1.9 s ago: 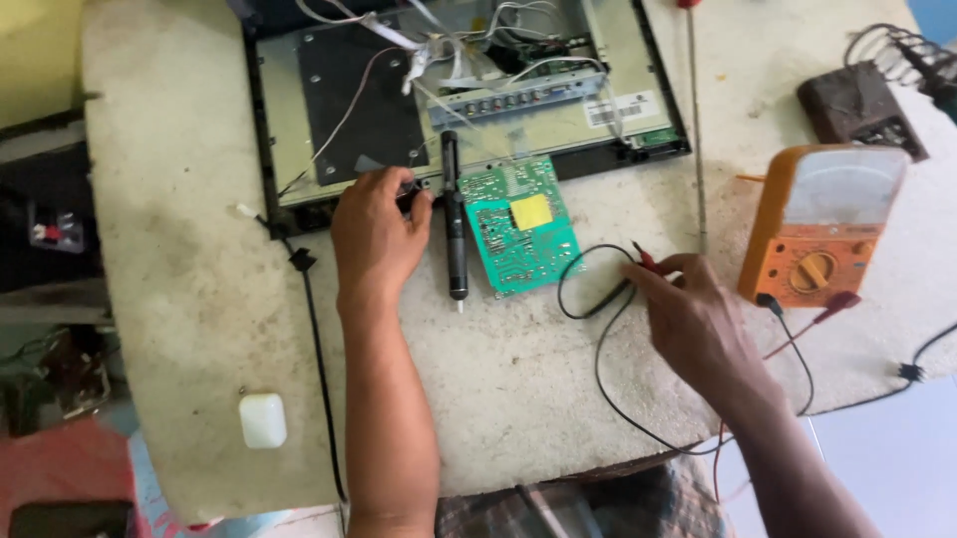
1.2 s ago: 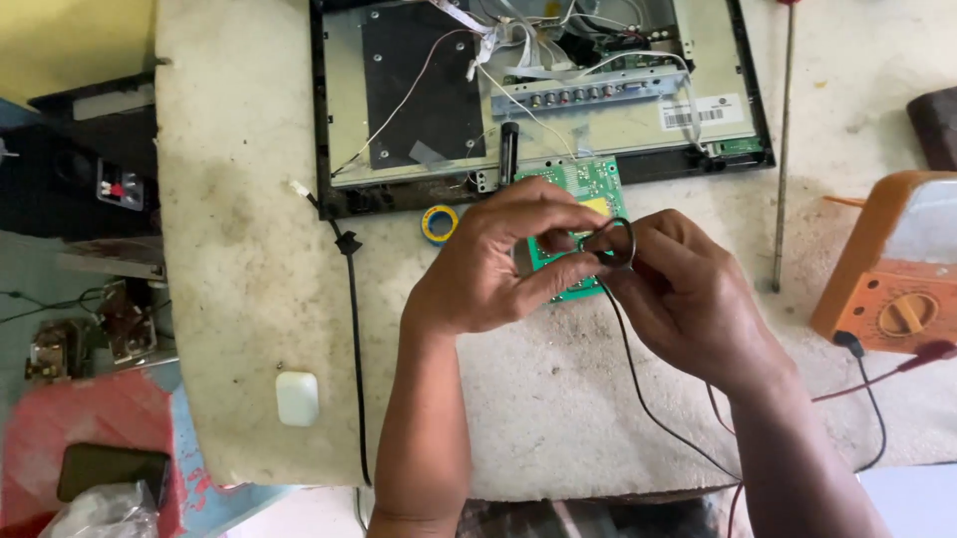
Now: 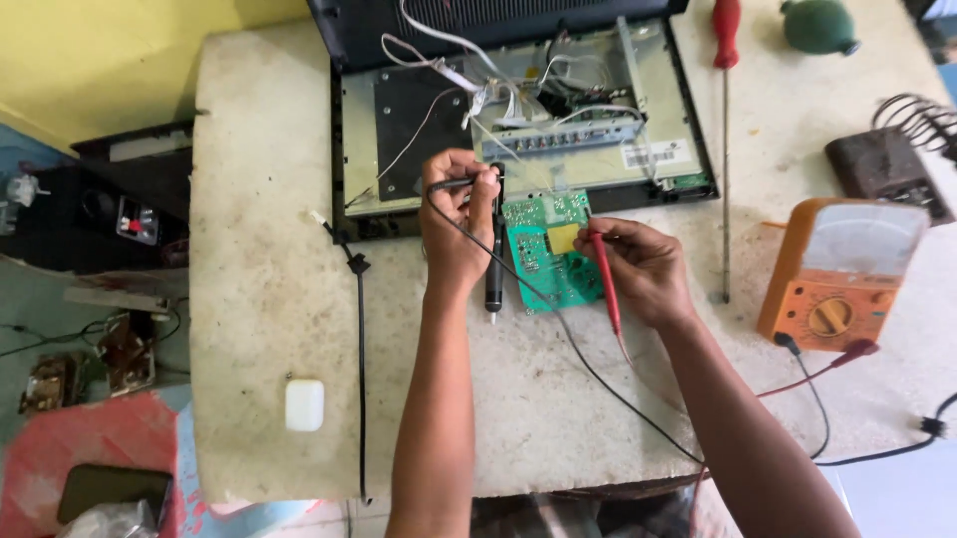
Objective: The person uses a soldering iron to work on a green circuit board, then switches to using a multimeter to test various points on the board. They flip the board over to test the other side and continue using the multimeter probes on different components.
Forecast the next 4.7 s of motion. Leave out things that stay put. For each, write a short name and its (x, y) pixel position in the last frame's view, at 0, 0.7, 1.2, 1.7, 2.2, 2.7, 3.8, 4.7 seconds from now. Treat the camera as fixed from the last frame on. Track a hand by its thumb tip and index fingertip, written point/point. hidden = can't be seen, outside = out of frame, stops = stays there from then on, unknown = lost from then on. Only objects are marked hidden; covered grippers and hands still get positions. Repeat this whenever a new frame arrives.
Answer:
red multimeter probe: (604, 273) (627, 255) (647, 257) (628, 270) (618, 276) (601, 267) stops
black multimeter probe: (468, 179) (494, 188) (499, 190) (512, 198) (514, 199) (495, 190) (511, 196) (515, 199)
left hand: (485, 173)/(469, 158) (516, 190)/(506, 161) (523, 194)/(509, 162) (530, 200)/(529, 179) (535, 200)/(534, 186) (523, 192)/(521, 184) (536, 194)/(533, 192) (537, 194)/(536, 195)
right hand: (587, 249)/(591, 224) (599, 224)/(606, 209) (608, 227)/(599, 212) (594, 243)/(597, 226) (580, 244)/(572, 234) (570, 253)/(569, 234) stops

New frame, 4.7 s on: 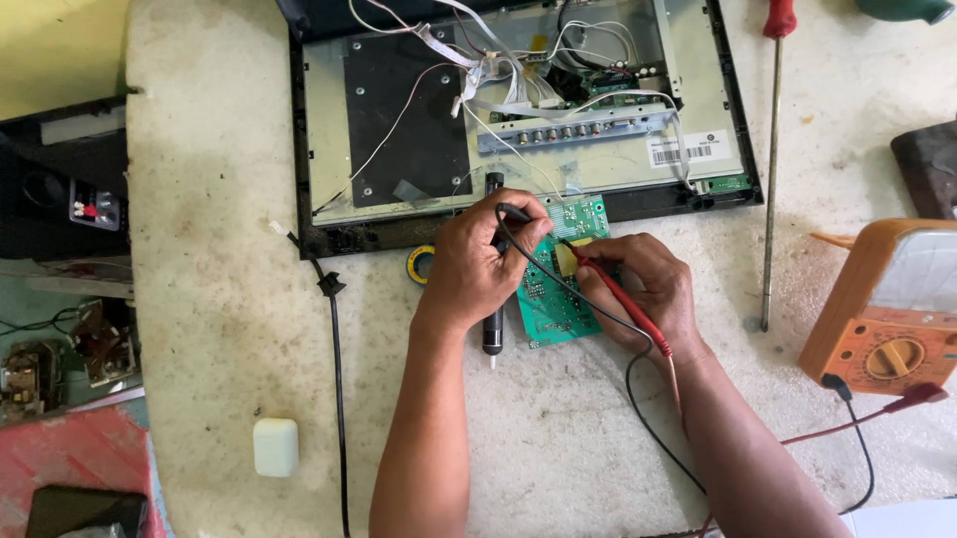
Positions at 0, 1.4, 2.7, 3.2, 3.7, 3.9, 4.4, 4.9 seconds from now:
red multimeter probe: (621, 294) (638, 294) stops
right hand: (580, 269)/(583, 251) (604, 265)/(601, 248) (609, 257)/(608, 238) (606, 257)/(606, 239) stops

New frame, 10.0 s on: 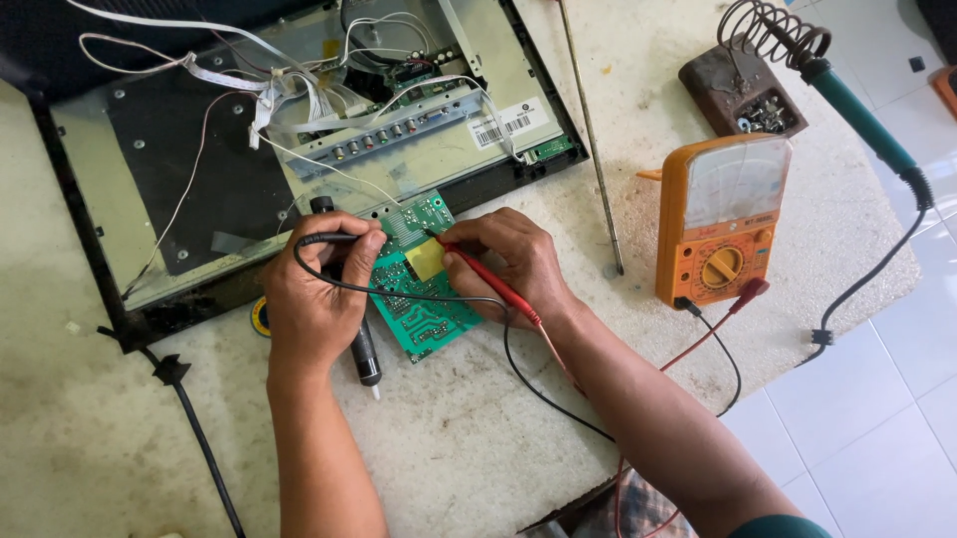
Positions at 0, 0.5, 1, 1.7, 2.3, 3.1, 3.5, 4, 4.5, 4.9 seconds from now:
black multimeter probe: (338, 238) (338, 238) (336, 238) (337, 238) (336, 238) (330, 237) (334, 235) (340, 234) (372, 231) (375, 231)
left hand: (376, 230)/(363, 232) (377, 230)/(362, 232) (376, 231)/(363, 232) (376, 230)/(363, 232) (378, 230)/(364, 231) (372, 232)/(361, 231) (366, 229)/(359, 226) (375, 231)/(368, 223) (405, 230)/(395, 222) (406, 228)/(396, 225)

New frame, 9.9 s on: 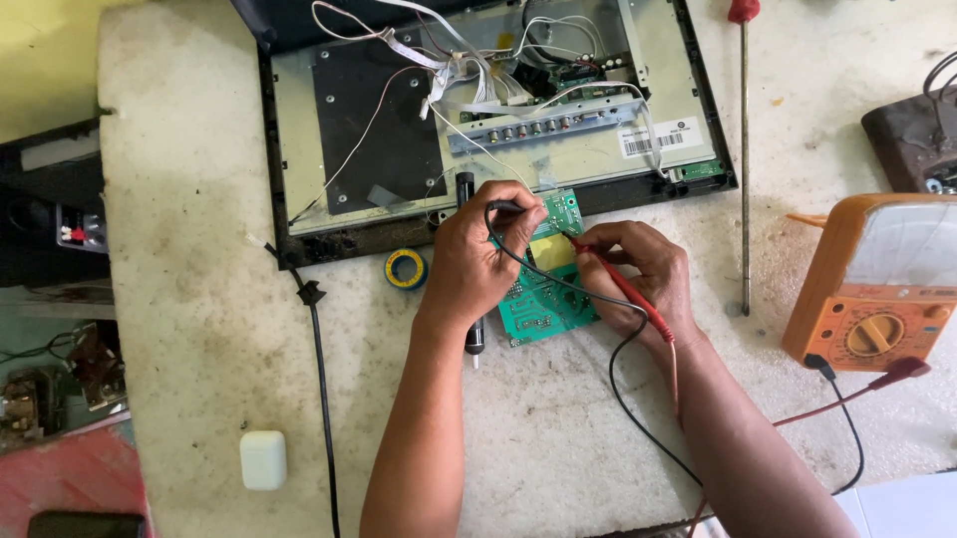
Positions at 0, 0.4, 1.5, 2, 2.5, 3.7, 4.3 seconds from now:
black multimeter probe: (510, 208) (505, 205) (500, 201) stops
left hand: (538, 208)/(532, 206) (534, 207)/(525, 204) (528, 200)/(519, 200) (524, 196)/(516, 198) stops

